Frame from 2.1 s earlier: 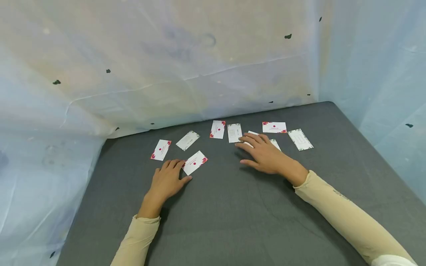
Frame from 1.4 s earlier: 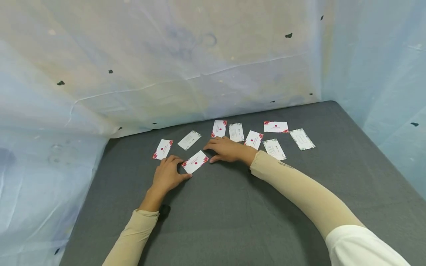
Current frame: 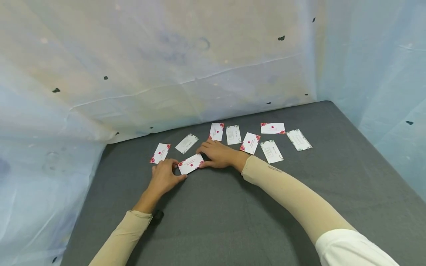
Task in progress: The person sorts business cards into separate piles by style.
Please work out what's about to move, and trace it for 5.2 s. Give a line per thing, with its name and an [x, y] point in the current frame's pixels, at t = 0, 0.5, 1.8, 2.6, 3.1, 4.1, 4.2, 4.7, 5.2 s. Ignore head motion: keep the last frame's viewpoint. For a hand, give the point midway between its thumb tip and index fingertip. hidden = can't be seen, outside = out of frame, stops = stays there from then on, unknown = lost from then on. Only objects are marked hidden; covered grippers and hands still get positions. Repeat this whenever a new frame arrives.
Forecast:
red floral business card: [190, 164] [193, 164] [215, 170] stops
left hand: [180, 171] [182, 171] [203, 174] stops
right hand: [195, 160] [197, 161] [221, 170] stops

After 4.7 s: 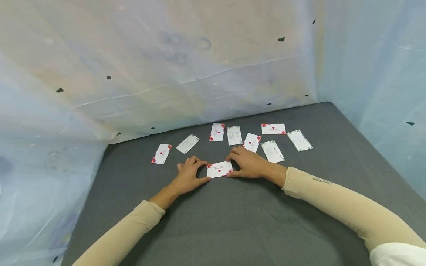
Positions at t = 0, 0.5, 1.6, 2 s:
red floral business card: [220, 169] [219, 169] [228, 171] [228, 171]
left hand: [207, 172] [207, 172] [218, 167] [240, 154]
right hand: [225, 169] [224, 169] [237, 158] [252, 146]

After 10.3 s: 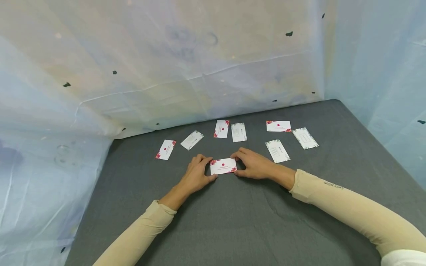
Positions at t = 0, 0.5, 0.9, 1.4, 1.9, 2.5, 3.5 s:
left hand: [212, 168] [212, 168] [212, 168] [212, 168] [212, 168] [211, 163] [261, 129]
right hand: [230, 166] [230, 166] [230, 166] [230, 166] [230, 166] [235, 158] [282, 126]

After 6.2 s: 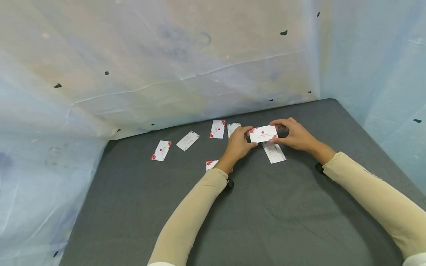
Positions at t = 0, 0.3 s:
red floral business card: [263, 134] [252, 138]
left hand: [253, 135] [242, 140]
right hand: [269, 134] [258, 138]

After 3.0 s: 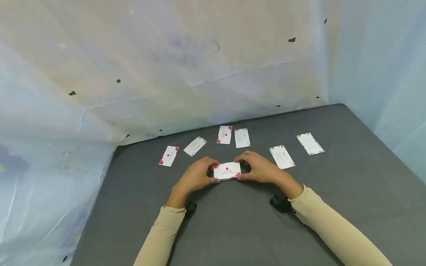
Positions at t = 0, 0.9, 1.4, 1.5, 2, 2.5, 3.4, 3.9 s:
left hand: [217, 174] [216, 174] [216, 174] [216, 175] [216, 175] [215, 174] [215, 174] [215, 164]
right hand: [233, 171] [233, 172] [233, 171] [233, 171] [233, 171] [233, 171] [237, 155] [232, 146]

